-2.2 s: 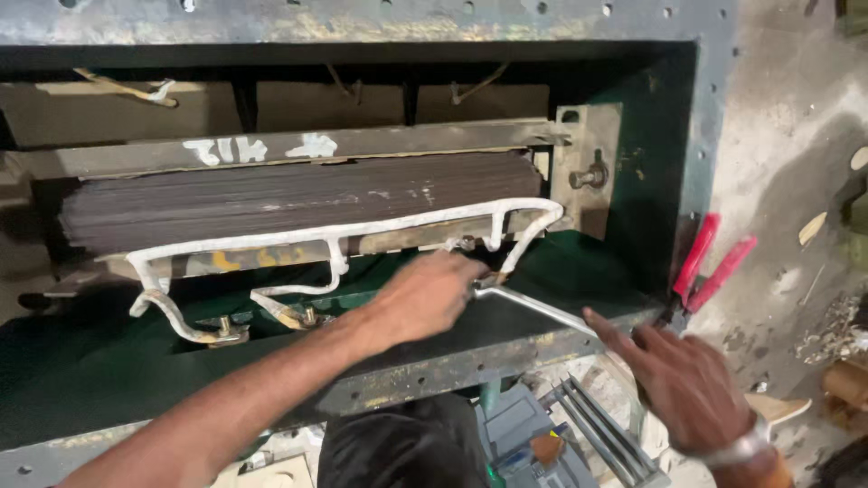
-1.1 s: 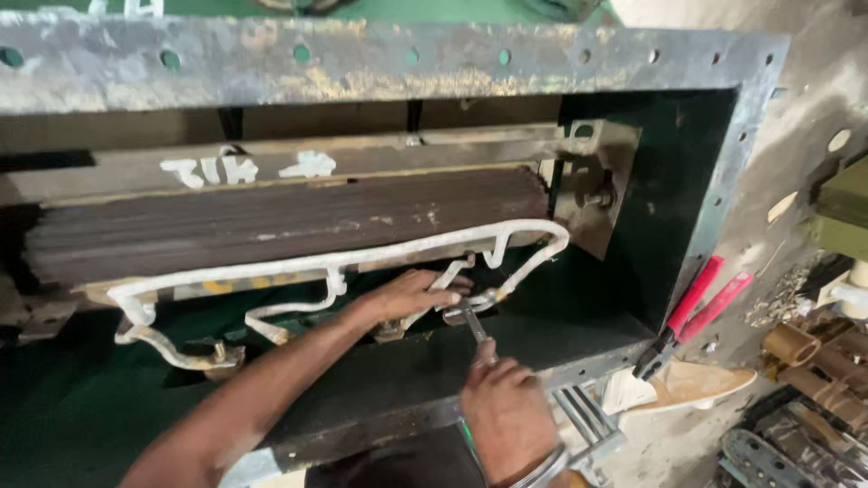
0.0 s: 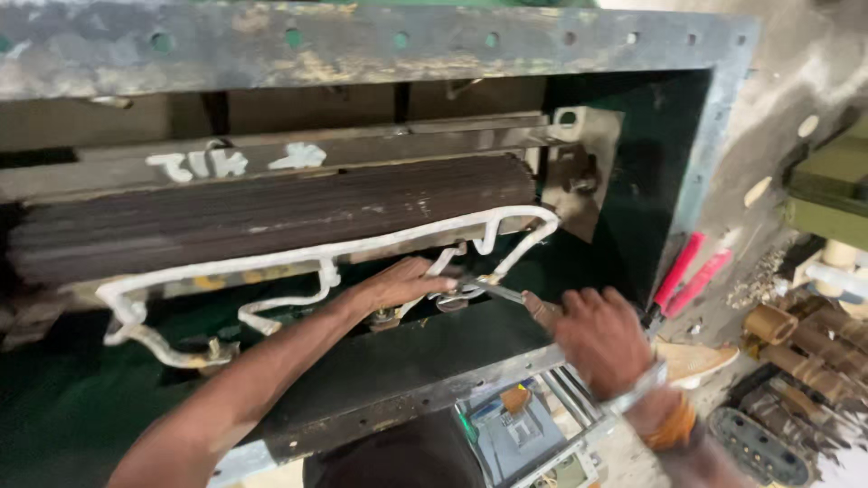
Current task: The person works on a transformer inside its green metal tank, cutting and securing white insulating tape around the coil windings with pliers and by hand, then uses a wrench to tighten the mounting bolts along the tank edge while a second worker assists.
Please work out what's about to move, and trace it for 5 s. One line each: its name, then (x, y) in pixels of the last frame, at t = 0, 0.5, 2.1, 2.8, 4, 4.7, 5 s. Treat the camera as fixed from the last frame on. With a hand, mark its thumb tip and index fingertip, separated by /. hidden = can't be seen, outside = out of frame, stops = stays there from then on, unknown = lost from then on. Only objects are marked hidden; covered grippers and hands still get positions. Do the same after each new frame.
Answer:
silver combination wrench: (529, 302) (486, 328) (479, 329) (519, 321) (528, 326) (538, 288) (528, 289)
left hand: (456, 289)/(464, 273) (443, 302)/(460, 282) (442, 296)/(447, 283) (440, 299)/(449, 278) (434, 297)/(435, 282) (437, 307)/(414, 298) (440, 303)/(428, 298)
right hand: (576, 337)/(536, 297) (510, 365)/(498, 324) (498, 369)/(490, 323) (532, 352)/(515, 304) (588, 390)/(562, 345) (547, 306)/(499, 267) (537, 306)/(478, 277)

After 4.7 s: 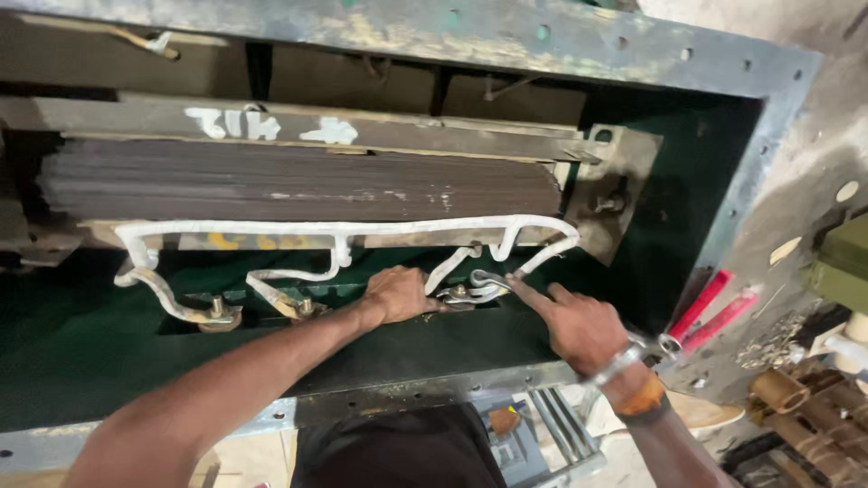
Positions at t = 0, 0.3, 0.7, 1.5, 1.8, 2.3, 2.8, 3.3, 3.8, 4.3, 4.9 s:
silver combination wrench: (549, 304) (539, 304) (503, 323) (532, 287) (535, 297) (537, 288) (536, 311) (533, 292) (533, 335) (504, 334) (529, 331)
left hand: (444, 308)/(422, 295) (447, 304)/(436, 298) (447, 296)/(455, 283) (438, 294)/(453, 268) (447, 294)/(455, 275) (439, 298)/(444, 282) (436, 319)/(454, 278) (437, 304)/(453, 272) (442, 304)/(454, 274) (442, 288)/(455, 270) (431, 296)/(440, 275)
right hand: (556, 324)/(513, 275) (545, 323)/(490, 284) (502, 338)/(498, 318) (559, 316)/(524, 278) (562, 322)/(514, 283) (565, 306)/(508, 278) (540, 331)/(509, 295) (552, 309)/(504, 283) (539, 352)/(552, 337) (492, 356)/(509, 354) (534, 337)/(542, 338)

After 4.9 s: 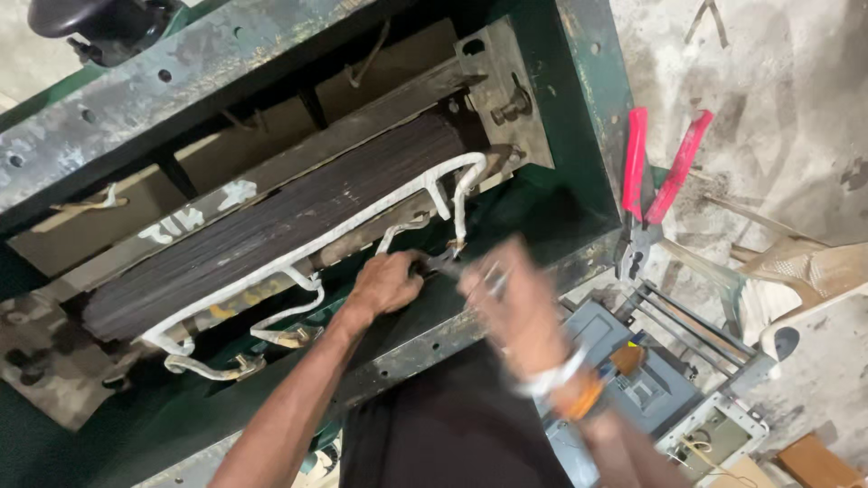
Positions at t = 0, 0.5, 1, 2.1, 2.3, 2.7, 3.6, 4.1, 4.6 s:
silver combination wrench: (458, 271) (477, 236) (402, 313) (482, 238) (494, 232) (428, 303) (478, 254) (415, 296) (428, 274)
right hand: (464, 275)/(478, 271) (511, 221)/(520, 212) (386, 364)/(394, 347) (522, 227)/(524, 215) (542, 198)/(542, 187) (426, 344)/(438, 325) (501, 251)/(505, 230) (403, 338)/(412, 310) (436, 247)/(436, 244)

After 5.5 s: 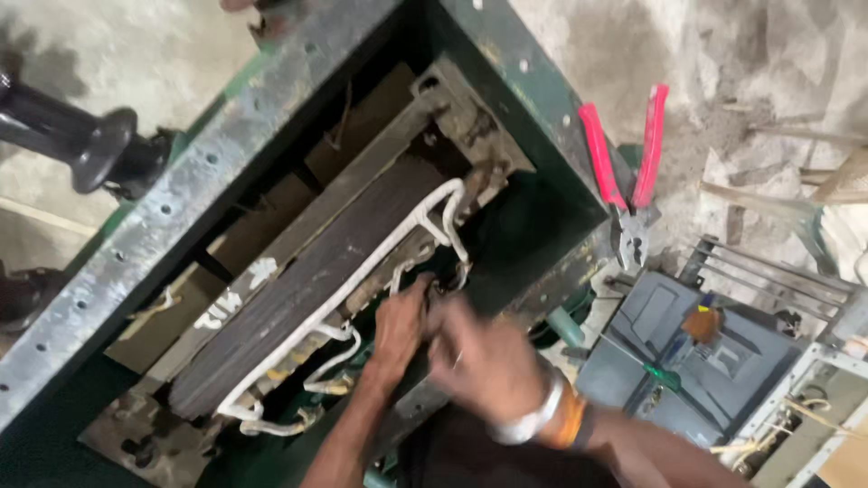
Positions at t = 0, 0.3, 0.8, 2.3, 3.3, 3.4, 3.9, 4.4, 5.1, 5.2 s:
silver combination wrench: (437, 319) (477, 274) (478, 257) (482, 247) (483, 275) (482, 260) (426, 318) (475, 292) (465, 307) (432, 338)
right hand: (444, 344)/(445, 319) (489, 254)/(496, 237) (496, 235)/(493, 211) (505, 210)/(504, 196) (514, 231)/(523, 214) (509, 213)/(518, 199) (423, 359)/(429, 338) (489, 271)/(493, 259) (481, 295)/(487, 278) (428, 378)/(435, 360)

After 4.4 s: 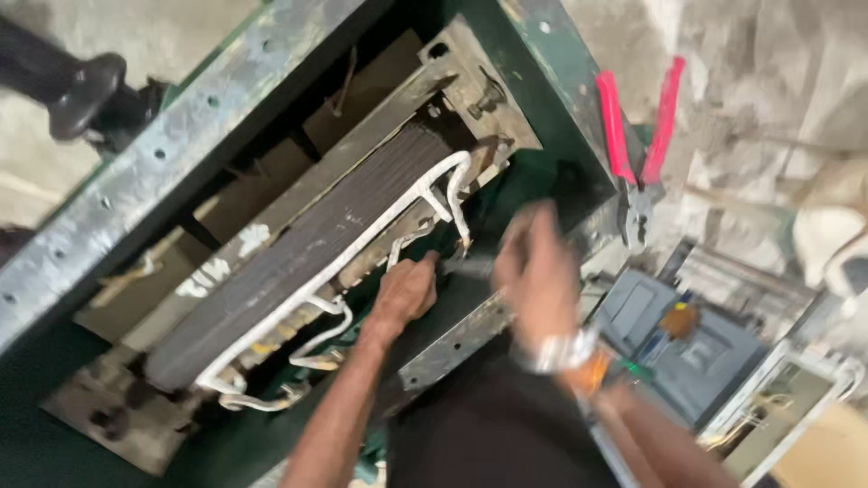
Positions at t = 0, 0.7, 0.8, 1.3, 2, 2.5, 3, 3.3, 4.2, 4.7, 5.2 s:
silver combination wrench: (477, 267) (468, 281) (432, 311) (492, 246) (493, 248) (470, 233) (423, 318) (462, 235) (479, 230) (416, 323) (500, 227)
left hand: (423, 280)/(430, 259) (424, 289)/(433, 260) (423, 291)/(435, 258) (436, 284)/(439, 268) (438, 279)/(438, 275) (432, 282)/(434, 267) (428, 288)/(435, 271) (431, 283)/(434, 267) (438, 279)/(437, 269) stops
right hand: (493, 246)/(497, 234) (484, 269)/(492, 252) (426, 351)/(434, 332) (524, 205)/(528, 196) (527, 219)/(527, 206) (490, 203)/(492, 185) (416, 364)/(421, 348) (487, 205)/(487, 186) (505, 199)/(505, 187) (399, 375)/(410, 357) (534, 181)/(540, 169)

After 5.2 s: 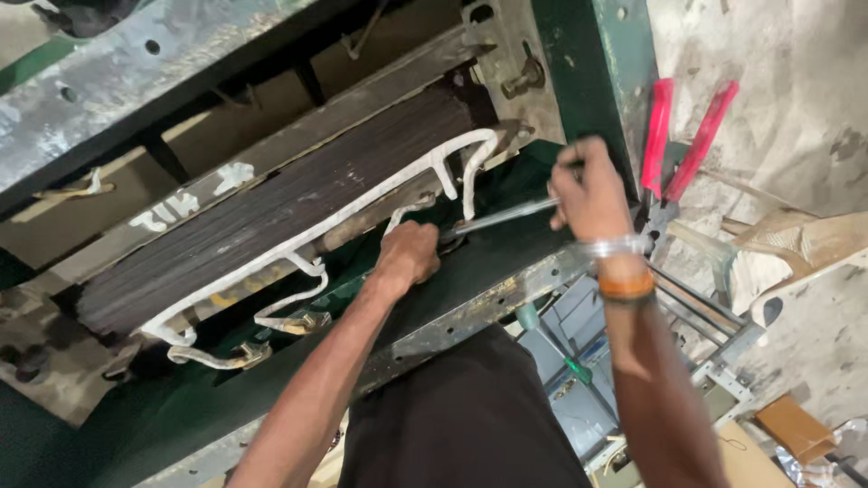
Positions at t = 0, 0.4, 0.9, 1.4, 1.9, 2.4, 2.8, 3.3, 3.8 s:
silver combination wrench: (509, 214) (421, 296) (506, 220) (481, 231) (437, 292) (503, 217) (426, 290) (510, 212) (412, 300)
right hand: (555, 174)/(563, 164) (398, 338)/(410, 328) (556, 186)/(558, 174) (508, 213)/(513, 195) (442, 329)/(455, 309) (557, 172)/(564, 165) (412, 334)/(423, 318) (565, 164)/(566, 167) (393, 350)/(392, 337)

